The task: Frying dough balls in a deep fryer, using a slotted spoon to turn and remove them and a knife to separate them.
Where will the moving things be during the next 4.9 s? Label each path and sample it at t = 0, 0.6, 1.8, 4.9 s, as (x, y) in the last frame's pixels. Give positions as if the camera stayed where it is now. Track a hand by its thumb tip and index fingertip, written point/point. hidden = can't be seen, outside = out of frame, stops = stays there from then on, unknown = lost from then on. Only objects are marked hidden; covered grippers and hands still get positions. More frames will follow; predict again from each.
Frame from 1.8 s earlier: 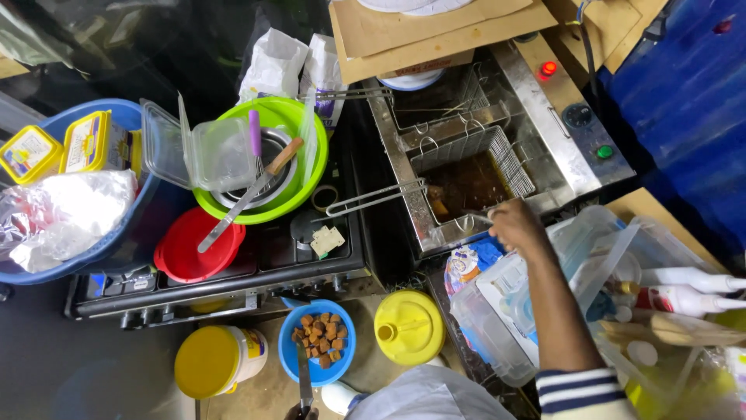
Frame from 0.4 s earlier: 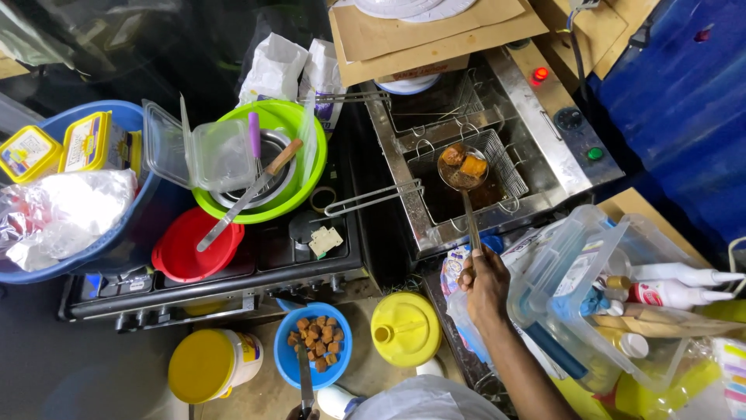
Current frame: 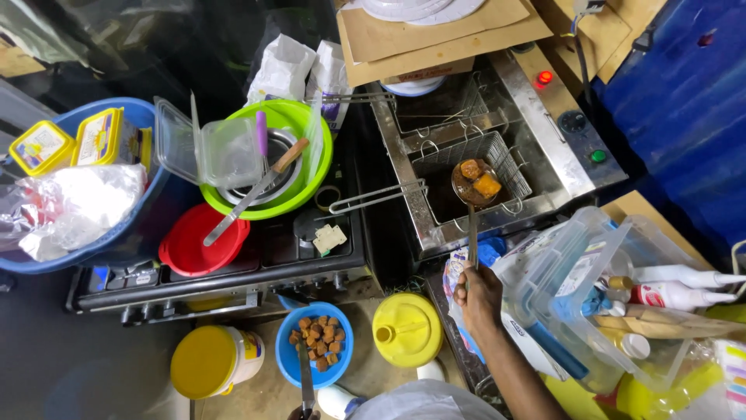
metal slotted spoon: (472, 213) (468, 218) (467, 220) (477, 191)
brown fried dough piece: (471, 169) (464, 176) (461, 174) (457, 149)
golden fried dough piece: (487, 186) (480, 190) (479, 189) (483, 156)
right hand: (467, 263)/(465, 269) (460, 275)/(461, 280) (457, 284)/(458, 287) (479, 236)/(469, 255)

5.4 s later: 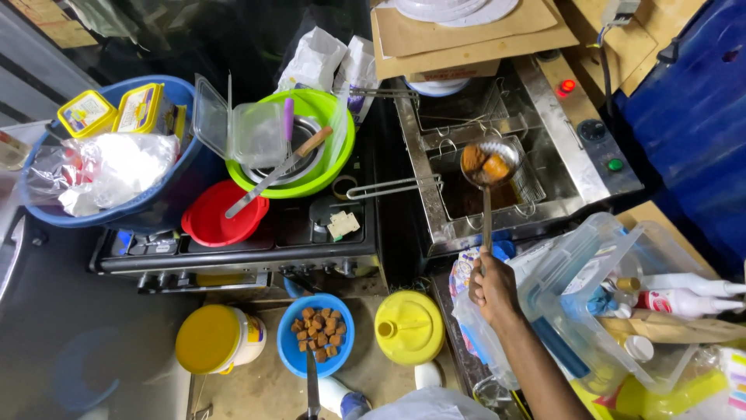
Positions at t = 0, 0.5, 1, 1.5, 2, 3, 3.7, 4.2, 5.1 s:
metal slotted spoon: (487, 198) (484, 204) (476, 208) (472, 211) (479, 205) (481, 204) (482, 201) (486, 200) (482, 206)
brown fried dough piece: (473, 159) (469, 164) (461, 171) (455, 176) (461, 168) (462, 167) (467, 161) (472, 161) (468, 171)
golden fried dough piece: (495, 167) (491, 173) (483, 180) (476, 187) (479, 180) (479, 181) (485, 176) (492, 173) (485, 181)

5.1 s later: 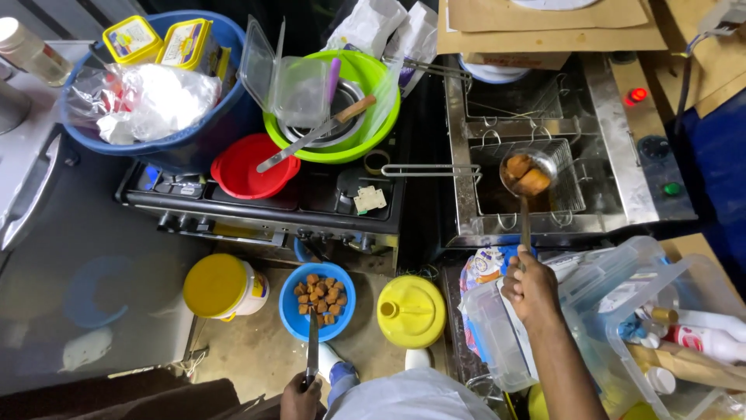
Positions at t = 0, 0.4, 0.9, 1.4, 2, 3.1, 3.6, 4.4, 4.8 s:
metal slotted spoon: (525, 207) (527, 197) (527, 200) (526, 205) (515, 204) (526, 203) (519, 205) (513, 186) (380, 233)
kitchen knife with dark handle: (312, 348) (315, 347) (312, 348) (312, 347) (311, 348) (311, 352) (308, 354) (299, 354) (274, 362)
brown fried dough piece: (518, 167) (519, 153) (518, 158) (515, 160) (508, 164) (517, 160) (508, 164) (475, 137) (315, 214)
golden fried dough piece: (534, 181) (535, 170) (535, 176) (528, 179) (524, 180) (532, 178) (521, 182) (499, 154) (347, 209)
left hand: (317, 379)/(320, 381) (319, 379)/(322, 379) (317, 381)/(317, 380) (316, 380)/(318, 379) (316, 381)/(316, 378) (316, 380)/(320, 381) (314, 383)/(318, 383) (308, 382)/(309, 384) (284, 385)/(288, 383)
right hand: (520, 248)/(514, 259) (518, 246)/(512, 259) (518, 247)/(513, 260) (519, 248)/(513, 260) (515, 246)/(510, 259) (526, 244)/(523, 258) (524, 245)/(520, 259) (546, 253)/(539, 271) (466, 292)/(465, 311)

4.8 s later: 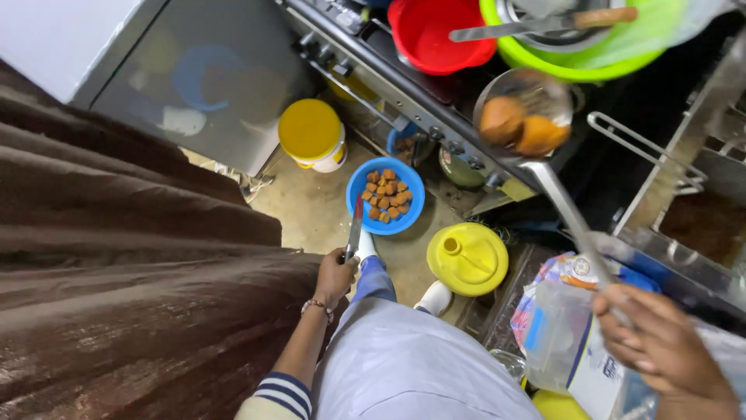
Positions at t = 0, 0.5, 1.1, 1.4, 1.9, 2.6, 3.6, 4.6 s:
metal slotted spoon: (548, 181) (401, 182) (409, 201) (407, 193) (403, 180) (442, 142) (444, 214) (397, 199)
kitchen knife with dark handle: (354, 233) (325, 209) (319, 226) (328, 222) (318, 203) (337, 162) (345, 191) (344, 218)
brown fried dough piece: (501, 120) (368, 157) (378, 183) (371, 177) hidden hidden hidden hidden
golden fried dough piece: (541, 135) (388, 159) (389, 179) (383, 175) hidden hidden hidden hidden
left hand: (355, 258)/(357, 258) (329, 233)/(328, 238) (325, 250)/(328, 246) (334, 246)/(337, 242) (326, 229)/(332, 227) (341, 196)/(345, 198) (351, 215)/(349, 226) (352, 240)/(356, 239)
right hand: (612, 297)/(592, 312) (433, 225)/(439, 243) (417, 220)/(421, 226) (419, 215)/(423, 216) (434, 212)/(444, 225) (502, 223)/(501, 238) (452, 220)/(446, 225) (437, 218)/(435, 222)

